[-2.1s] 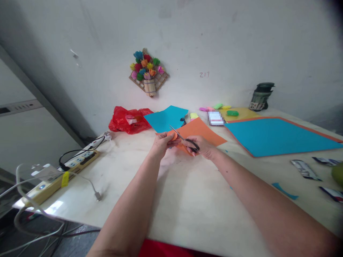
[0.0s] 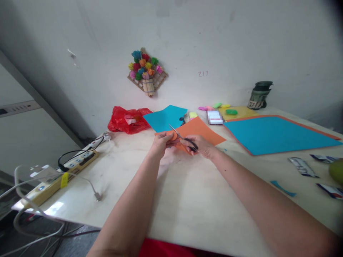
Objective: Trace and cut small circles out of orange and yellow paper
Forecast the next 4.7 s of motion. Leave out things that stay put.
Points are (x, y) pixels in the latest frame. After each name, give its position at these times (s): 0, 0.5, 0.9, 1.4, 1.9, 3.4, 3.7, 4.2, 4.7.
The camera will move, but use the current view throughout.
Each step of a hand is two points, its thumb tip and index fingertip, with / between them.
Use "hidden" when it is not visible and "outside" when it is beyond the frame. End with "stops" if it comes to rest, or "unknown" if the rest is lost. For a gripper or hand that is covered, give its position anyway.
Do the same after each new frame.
right hand: (181, 141)/(187, 147) (181, 141)/(186, 147) (181, 141)/(186, 147) (181, 140)/(186, 147) (181, 141)/(185, 147) (181, 141)/(181, 141) stops

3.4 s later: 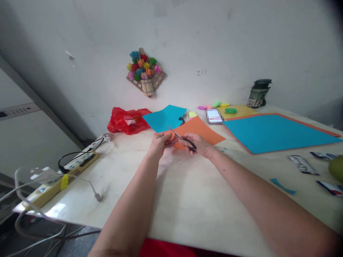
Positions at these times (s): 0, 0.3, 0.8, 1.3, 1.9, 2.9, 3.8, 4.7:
black-handled scissors: (183, 139) (183, 140) (183, 140) (183, 140) (183, 140) (193, 132) (193, 143) (194, 149)
orange paper sheet: (197, 129) (197, 130) (197, 130) (197, 130) (197, 130) (186, 137) stops
small orange paper circle: hidden hidden hidden hidden hidden (164, 127) (170, 136) (174, 137)
left hand: (172, 133)/(172, 135) (171, 133)/(172, 135) (173, 134)/(173, 135) (173, 133)/(174, 135) (173, 133)/(173, 135) (165, 128)/(164, 132) (172, 134)/(170, 138) (176, 137)/(174, 141)
right hand: (180, 140)/(180, 141) (179, 141)/(180, 141) (180, 140)/(180, 141) (180, 140)/(181, 141) (180, 141)/(181, 141) (189, 137)/(192, 136) (195, 146)/(197, 145) (184, 133)/(183, 138)

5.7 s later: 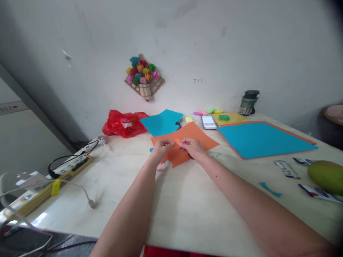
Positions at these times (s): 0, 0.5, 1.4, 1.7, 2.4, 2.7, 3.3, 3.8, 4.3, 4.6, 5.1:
small orange paper circle: (177, 143) (183, 144) (184, 143) (184, 142) (181, 145) (183, 142) (183, 141) (183, 142) stops
blue paper flower cutout: hidden hidden (166, 149) (168, 146) (173, 140) (175, 137) (176, 141) (178, 141) (176, 142) stops
left hand: (176, 141)/(172, 147) (155, 143)/(152, 139) (170, 135)/(175, 137) (166, 151)/(167, 147) unknown
right hand: (178, 143)/(180, 145) (184, 142)/(185, 146) (186, 140)/(187, 143) (186, 140)/(186, 143) (182, 145)/(183, 148) (185, 141)/(186, 145) (184, 142)/(185, 140) (184, 143)/(185, 143) (183, 146)/(182, 144) (184, 143)/(184, 143) (183, 143)/(186, 143)

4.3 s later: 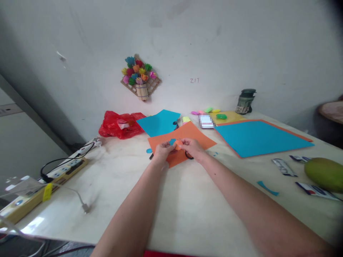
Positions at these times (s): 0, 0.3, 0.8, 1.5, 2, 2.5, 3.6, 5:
blue paper flower cutout: (173, 142) (172, 142) (171, 141) (173, 142) (173, 143) hidden hidden (180, 143)
right hand: (179, 146)/(178, 145) (180, 143)/(181, 144) (180, 144)/(182, 143) (182, 139)/(183, 140) stops

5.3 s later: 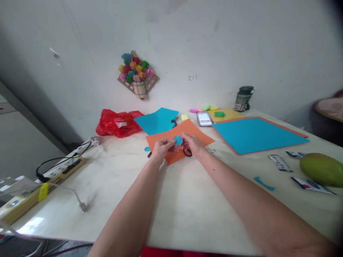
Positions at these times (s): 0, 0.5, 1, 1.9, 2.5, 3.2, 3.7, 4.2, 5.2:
blue paper flower cutout: (178, 141) (176, 141) (176, 142) (175, 142) (176, 142) (176, 143) (177, 142) (180, 138) (182, 158)
left hand: (176, 140)/(174, 144) (171, 136)/(173, 144) (177, 142)/(173, 146) (176, 142)/(172, 146) (175, 142)/(173, 145) (177, 142)/(172, 146) (177, 141)/(173, 145) (175, 140)/(171, 144) (172, 140)/(170, 144)
right hand: (181, 133)/(181, 141) (177, 138)/(180, 142) (176, 140)/(179, 143) (177, 141)/(179, 144) (181, 134)/(179, 142) (177, 138)/(181, 143) (177, 138)/(180, 142) (181, 136)/(182, 139) (182, 154)/(184, 155)

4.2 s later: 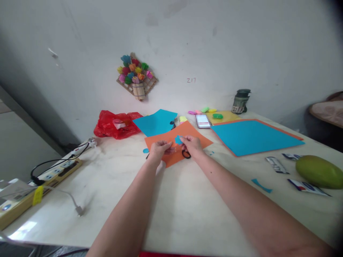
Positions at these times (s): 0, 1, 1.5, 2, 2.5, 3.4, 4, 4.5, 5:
black-handled scissors: (185, 152) (185, 152) (185, 152) (183, 146) (201, 140) (208, 142) stops
orange paper sheet: (179, 134) (179, 134) (179, 134) (179, 134) (179, 134) (178, 142) (175, 137) (176, 133) (177, 134)
blue paper flower cutout: (178, 140) (180, 160) (183, 175) stops
black pen: (147, 156) (147, 156) (147, 156) (147, 156) (147, 156) (147, 156) (147, 156) (156, 148) (165, 139)
left hand: (174, 142)/(169, 146) (171, 142)/(168, 146) (171, 142)/(168, 145) (172, 143)/(170, 146) (173, 144)/(171, 148) (155, 138)/(156, 140) (156, 134)/(158, 136) (154, 135)/(156, 138) (154, 139)/(155, 141)
right hand: (179, 137)/(181, 141) (180, 156)/(182, 157) (178, 159)/(182, 161) (186, 150)/(183, 146) (202, 138)/(201, 134) (184, 150)/(187, 140) (178, 147)/(177, 138) (164, 158)/(161, 160) (169, 136)/(165, 132)

